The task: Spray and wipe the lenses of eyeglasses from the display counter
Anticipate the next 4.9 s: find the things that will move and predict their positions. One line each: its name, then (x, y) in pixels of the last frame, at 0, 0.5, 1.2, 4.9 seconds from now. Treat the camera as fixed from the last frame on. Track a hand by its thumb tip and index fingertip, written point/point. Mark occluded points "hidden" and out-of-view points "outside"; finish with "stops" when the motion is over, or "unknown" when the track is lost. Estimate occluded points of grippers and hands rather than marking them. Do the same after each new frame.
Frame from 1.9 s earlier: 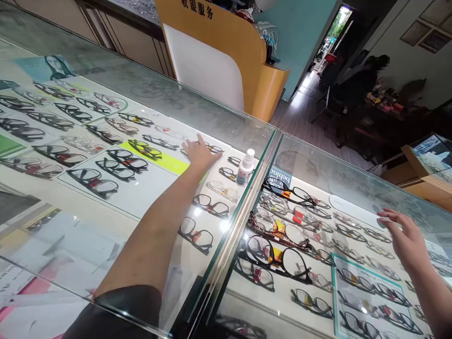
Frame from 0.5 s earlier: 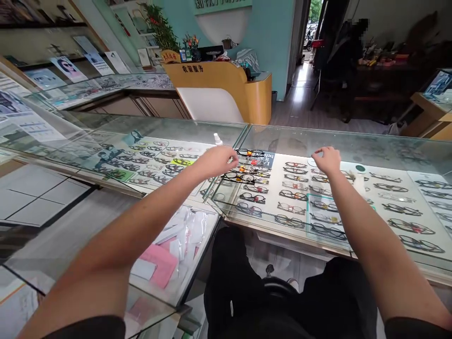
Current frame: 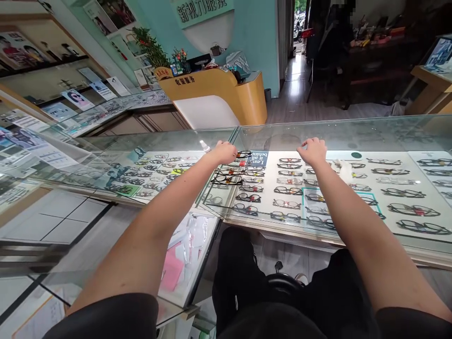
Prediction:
black-framed eyeglasses: (240, 154) (242, 156) (240, 154) (195, 171)
left hand: (234, 158)/(238, 159) (236, 166)/(237, 164) (233, 163)/(234, 163) (195, 173)/(197, 170)
right hand: (299, 149)/(301, 148) (299, 149)/(302, 148) (299, 149)/(301, 148) (304, 149)/(311, 150)

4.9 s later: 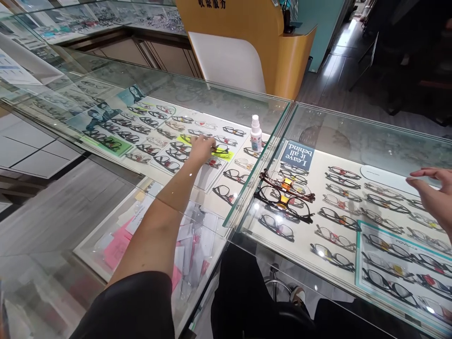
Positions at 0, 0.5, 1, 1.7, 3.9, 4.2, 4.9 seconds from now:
left hand: (213, 149)/(215, 146) (217, 153)/(221, 145) (203, 175)/(210, 171) (293, 219)/(284, 211) (195, 180)/(196, 182) (198, 182)/(199, 181) (200, 179)/(196, 181)

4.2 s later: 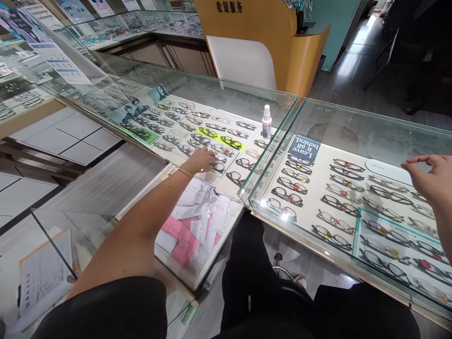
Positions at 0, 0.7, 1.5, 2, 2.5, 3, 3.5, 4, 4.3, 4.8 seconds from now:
shallow drawer with pink cloths: (189, 224) (189, 224) (189, 224) (189, 224) (189, 224) (189, 224) (189, 224) (194, 210) (196, 203) (206, 192)
glass display case door: hidden hidden hidden hidden hidden (111, 263) (120, 258) (130, 219) (135, 200) (156, 170)
left hand: (212, 167)/(213, 167) (214, 165)/(211, 167) (219, 162)/(218, 159) (219, 161)/(218, 159) (218, 161)/(217, 160) (190, 217)/(182, 209) (140, 295)/(115, 274) unknown
right hand: (404, 163)/(405, 164) (405, 163)/(404, 165) (405, 162)/(403, 165) (405, 162)/(403, 164) (405, 163)/(403, 165) (402, 163)/(400, 163) outside outside outside/(444, 215) (448, 225)/(450, 209)

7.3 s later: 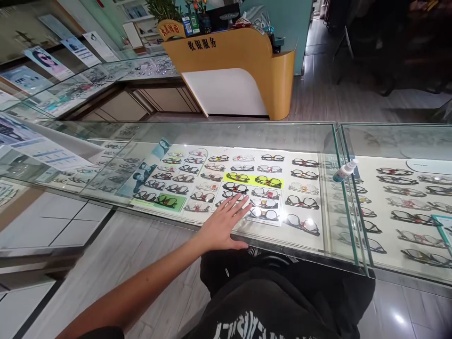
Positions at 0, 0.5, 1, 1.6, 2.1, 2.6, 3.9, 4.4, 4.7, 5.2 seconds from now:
left hand: (248, 249)/(253, 205) (249, 250)/(254, 206) (247, 257)/(254, 210) (241, 257)/(253, 211) (217, 267)/(241, 231) (144, 227)/(160, 195) (126, 220)/(145, 195) (114, 213)/(128, 189) (112, 214)/(128, 189) (96, 216)/(118, 199)

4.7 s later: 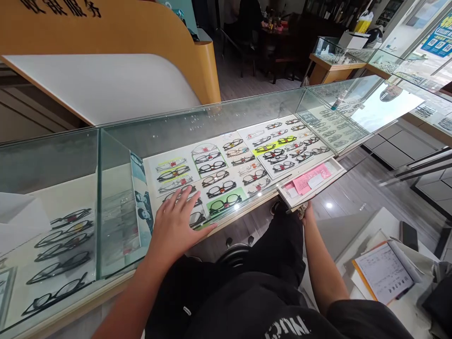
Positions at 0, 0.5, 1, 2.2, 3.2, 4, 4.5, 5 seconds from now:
cream lens cleaning cloth: hidden (347, 219) (213, 232) (146, 189) (138, 192) (139, 193) (141, 192) (145, 192)
dark eyeglasses with red tag: (318, 151) (318, 151) (318, 151) (318, 151) (308, 174) (302, 153) stops
left hand: (214, 221)/(201, 191) (217, 221)/(211, 199) (218, 225)/(228, 218) (151, 186)/(151, 182) (141, 180)/(132, 177) (140, 182)/(133, 176) (141, 182)/(134, 175) (145, 180)/(136, 182)

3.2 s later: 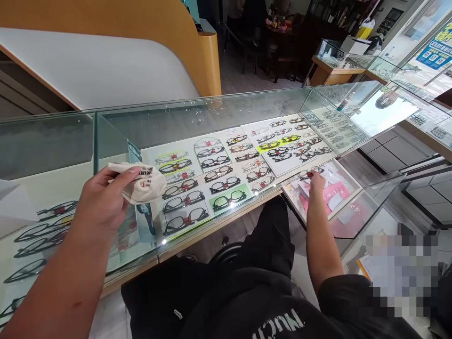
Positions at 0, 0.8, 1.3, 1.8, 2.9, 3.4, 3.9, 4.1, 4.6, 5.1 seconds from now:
cream lens cleaning cloth: (141, 183) (142, 184) (144, 184) (147, 183) (144, 183) (150, 181) stops
dark eyeglasses with red tag: (311, 173) (308, 152) stops
bunch of black eyeglasses: (280, 154) (280, 154) (280, 154) (280, 154) (281, 156) (296, 161) (328, 171) (320, 143) (299, 126) (297, 129)
left hand: (145, 170)/(135, 166) (144, 172)/(135, 165) (145, 172)/(137, 165) (148, 171)/(138, 172) (145, 171)/(134, 172) (150, 169)/(141, 173) stops
right hand: (312, 167)/(308, 171) (315, 146)/(311, 147) (329, 151)/(321, 151) (290, 160)/(288, 159) (281, 160)/(283, 161) unknown

